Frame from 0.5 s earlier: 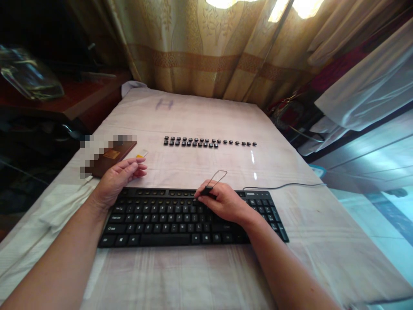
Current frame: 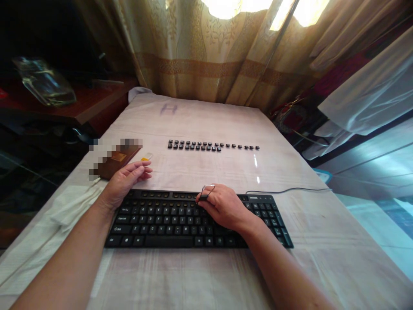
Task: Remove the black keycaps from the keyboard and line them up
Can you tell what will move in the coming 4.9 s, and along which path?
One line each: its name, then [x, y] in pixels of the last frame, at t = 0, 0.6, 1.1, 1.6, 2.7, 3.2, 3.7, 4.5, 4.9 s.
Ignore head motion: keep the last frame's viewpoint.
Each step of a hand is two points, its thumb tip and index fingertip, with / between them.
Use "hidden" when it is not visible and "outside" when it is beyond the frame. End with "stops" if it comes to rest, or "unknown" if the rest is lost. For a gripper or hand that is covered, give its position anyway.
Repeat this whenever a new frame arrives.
wire keycap puller with black handle: [205, 196] [208, 191] [211, 191] [219, 185] [221, 193] [207, 214] [208, 213] [210, 217] [211, 216]
black keycap: hidden hidden hidden hidden [198, 195] [193, 195] [197, 197] [224, 167] [224, 150]
left hand: [146, 169]/[150, 164] [147, 169]/[150, 164] [148, 169]/[152, 165] [170, 183]/[169, 177] [192, 205]/[197, 200] [188, 200]/[191, 192] [193, 203]/[195, 195] [188, 199]/[190, 190] [189, 200]/[192, 192]
right hand: [198, 202]/[197, 205] [200, 198]/[200, 204] [204, 195]/[200, 200] [208, 191]/[203, 195] [208, 194]/[202, 192] [206, 200]/[197, 197] [203, 199]/[199, 193] [226, 172]/[221, 168] [226, 153]/[223, 150]

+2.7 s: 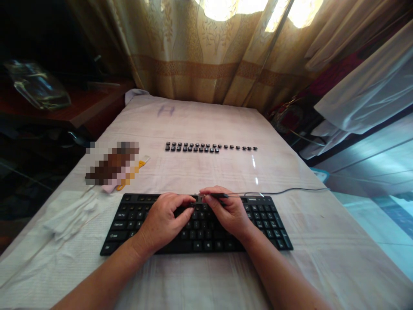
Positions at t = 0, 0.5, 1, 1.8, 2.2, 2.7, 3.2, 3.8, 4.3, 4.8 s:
wire keycap puller with black handle: [219, 195] [206, 217] [207, 216] [209, 219] stops
black keycap: [196, 199] [191, 198] [195, 200] [222, 167] [223, 150] stops
left hand: [191, 208]/[196, 203] [187, 203]/[190, 195] [191, 206]/[193, 198] [186, 202]/[188, 193] [188, 203]/[190, 195] [187, 202]/[189, 196] stops
right hand: [207, 197]/[200, 195] [205, 203]/[196, 200] [201, 202]/[197, 196] [224, 174]/[219, 170] [224, 154]/[221, 151] stops

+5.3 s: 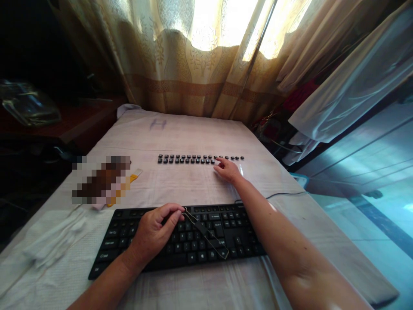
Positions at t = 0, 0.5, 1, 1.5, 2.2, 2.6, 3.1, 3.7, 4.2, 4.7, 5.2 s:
wire keycap puller with black handle: [202, 228] [202, 231] [203, 226] [204, 228] [205, 213] [213, 225] [220, 214] [230, 193] [218, 196] [207, 199] [202, 206]
left hand: [179, 212]/[183, 212] [181, 212]/[184, 216] [184, 216]/[186, 214] [188, 220]/[191, 214] [184, 219]/[188, 218] [194, 228]/[195, 227] [192, 226]/[192, 226] [171, 214]/[171, 206] stops
right hand: [215, 167]/[215, 160] [220, 185]/[214, 181] [207, 233]/[201, 218] [213, 235]/[199, 214] [221, 229]/[209, 204] [202, 229]/[196, 226] [206, 217]/[203, 219] [219, 195]/[220, 198] [208, 203]/[209, 205] [200, 208]/[201, 209] [196, 213]/[196, 216]

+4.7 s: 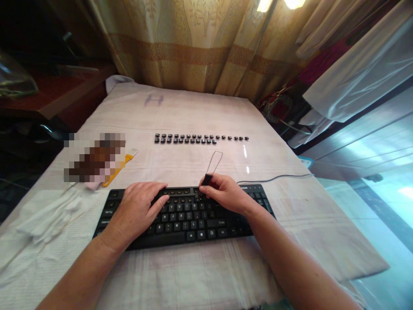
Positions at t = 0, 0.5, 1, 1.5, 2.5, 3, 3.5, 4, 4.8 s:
wire keycap puller with black handle: [207, 180] [202, 187] [207, 188] [217, 181] [211, 194] [200, 213] [201, 220] [201, 217] [202, 211]
black keycap: hidden hidden hidden hidden [188, 200] [176, 194] [181, 199] [184, 200] [225, 144]
left hand: [167, 195]/[166, 187] [167, 195]/[166, 187] [169, 197]/[169, 186] [171, 198]/[170, 186] [185, 207]/[188, 202] [175, 196]/[176, 190] [181, 203]/[185, 193] [180, 203]/[189, 193] [160, 189]/[165, 176]
right hand: [200, 189]/[200, 190] [196, 194]/[195, 197] [199, 194]/[196, 197] [207, 185]/[204, 190] [196, 198]/[190, 199] [201, 198]/[188, 197] [191, 203]/[183, 192] [186, 205]/[184, 197] [227, 147]/[225, 144]

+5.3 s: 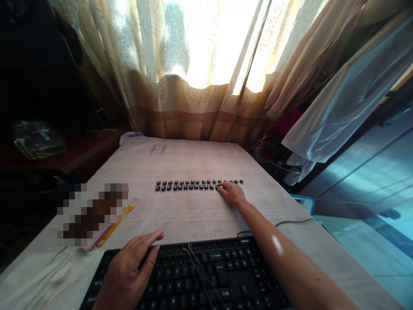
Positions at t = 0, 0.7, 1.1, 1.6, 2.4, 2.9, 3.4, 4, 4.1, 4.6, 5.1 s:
wire keycap puller with black handle: [203, 275] [203, 275] [203, 275] [203, 275] [193, 269] [240, 287] [278, 287] [296, 256] [293, 252] [223, 236] [212, 231]
left hand: [158, 249]/[163, 235] [158, 248]/[163, 234] [157, 248]/[163, 235] [156, 246]/[162, 234] [159, 253]/[166, 243] [169, 282]/[177, 270] outside/[190, 301] outside/[190, 301] outside/[191, 302] outside/[187, 308] outside/[188, 306]
right hand: [219, 188]/[217, 185] [219, 187]/[217, 184] [219, 188]/[217, 185] [223, 195]/[219, 191] [190, 264]/[183, 244] [230, 251]/[219, 236] [265, 259]/[260, 237] [282, 257]/[273, 247] [276, 253]/[271, 245] [213, 247]/[214, 237] [205, 242]/[203, 238]

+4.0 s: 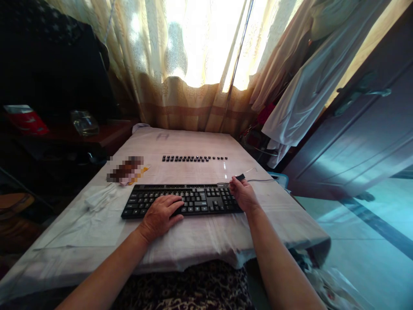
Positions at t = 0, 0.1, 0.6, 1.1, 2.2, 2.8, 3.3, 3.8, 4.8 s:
wire keycap puller with black handle: [240, 177] [239, 176] [203, 173] [198, 175] [196, 183] [198, 181] [202, 177] [202, 177] [200, 180]
left hand: [181, 214]/[184, 204] [181, 213]/[184, 205] [180, 211]/[182, 205] [178, 207]/[183, 203] [174, 181]/[174, 185] [174, 182]/[174, 185] [174, 182]/[175, 186] [174, 182]/[174, 186] [189, 189]/[190, 189]
right hand: [232, 177]/[233, 180] [230, 177]/[232, 179] [197, 179]/[199, 177] [194, 181]/[193, 182] [193, 187]/[193, 189] [194, 183]/[193, 187] [196, 181]/[195, 185] [196, 180]/[195, 184] [192, 182]/[189, 183]

